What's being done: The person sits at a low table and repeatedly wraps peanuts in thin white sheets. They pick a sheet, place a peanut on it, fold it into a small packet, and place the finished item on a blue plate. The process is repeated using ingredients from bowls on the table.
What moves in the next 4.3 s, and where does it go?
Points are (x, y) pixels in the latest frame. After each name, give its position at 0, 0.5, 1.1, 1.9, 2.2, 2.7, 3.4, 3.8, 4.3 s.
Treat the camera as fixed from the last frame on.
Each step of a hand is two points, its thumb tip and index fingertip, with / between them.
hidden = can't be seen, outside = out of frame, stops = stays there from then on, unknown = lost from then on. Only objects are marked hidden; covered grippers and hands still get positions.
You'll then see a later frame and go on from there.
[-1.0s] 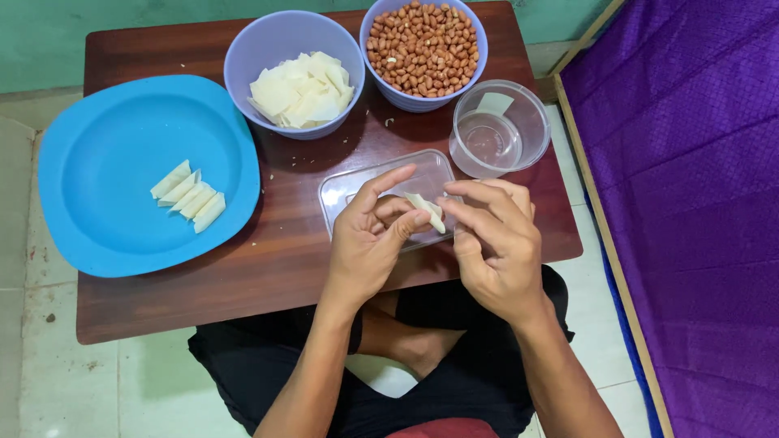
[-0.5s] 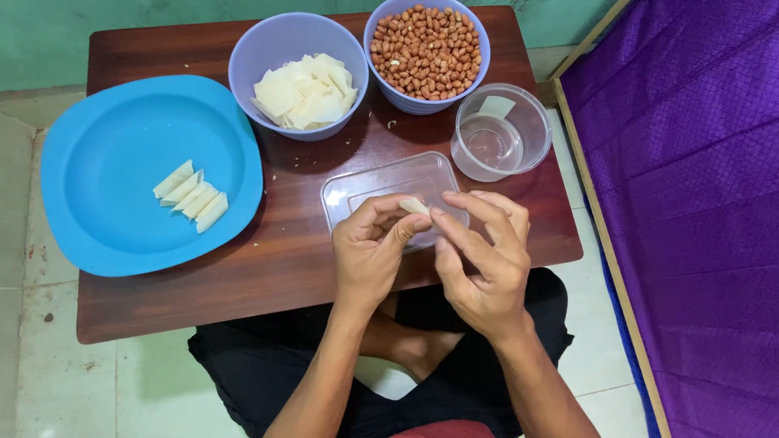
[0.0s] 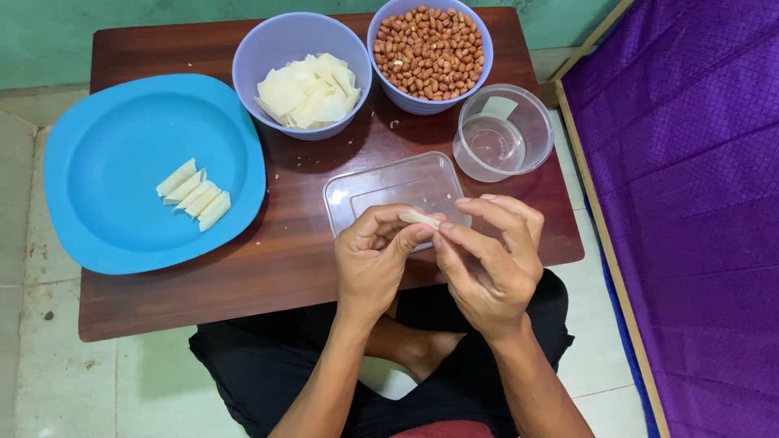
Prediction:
folded white wrapper packet: (420, 219) (417, 222) (408, 232) (136, 192) (152, 164) (163, 171) (168, 172) stops
left hand: (433, 226)/(425, 209) (433, 232)/(424, 210) (427, 239)/(423, 222) (135, 192)/(129, 172) (143, 174)/(140, 155) (134, 164)/(144, 150) (164, 135)/(176, 116) (223, 78)/(238, 59) (205, 62)/(210, 42)
right hand: (435, 229)/(443, 226) (435, 229)/(436, 224) (428, 237)/(426, 232) (136, 186)/(132, 184) (147, 165)/(155, 163) (162, 160)/(163, 169) (281, 122)/(302, 128) (318, 89)/(296, 68) (277, 61)/(249, 23)

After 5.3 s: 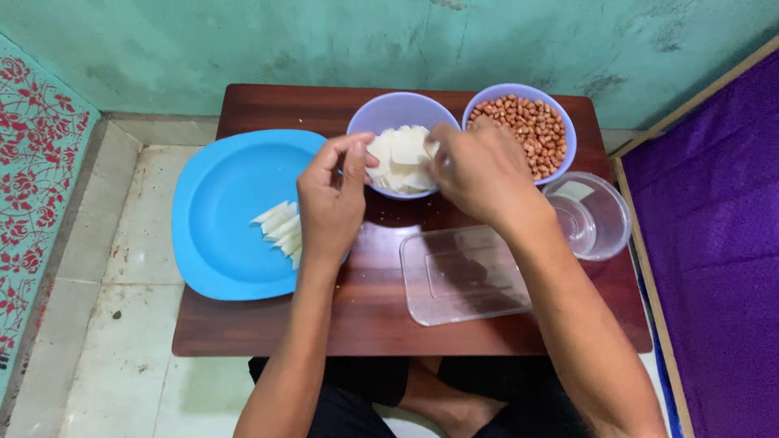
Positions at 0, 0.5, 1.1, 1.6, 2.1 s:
thin white wrapper sheet: (431, 147) (423, 153) (473, 255) (470, 273) (472, 267)
left hand: (357, 144)/(370, 138) (368, 155)/(383, 146) (462, 250)/(473, 247) (470, 264)/(473, 263) (463, 255)/(455, 272)
right hand: (431, 164)/(433, 153) (437, 164)/(416, 153) (482, 260)/(477, 243) (484, 270)/(482, 259) (492, 263)/(486, 266)

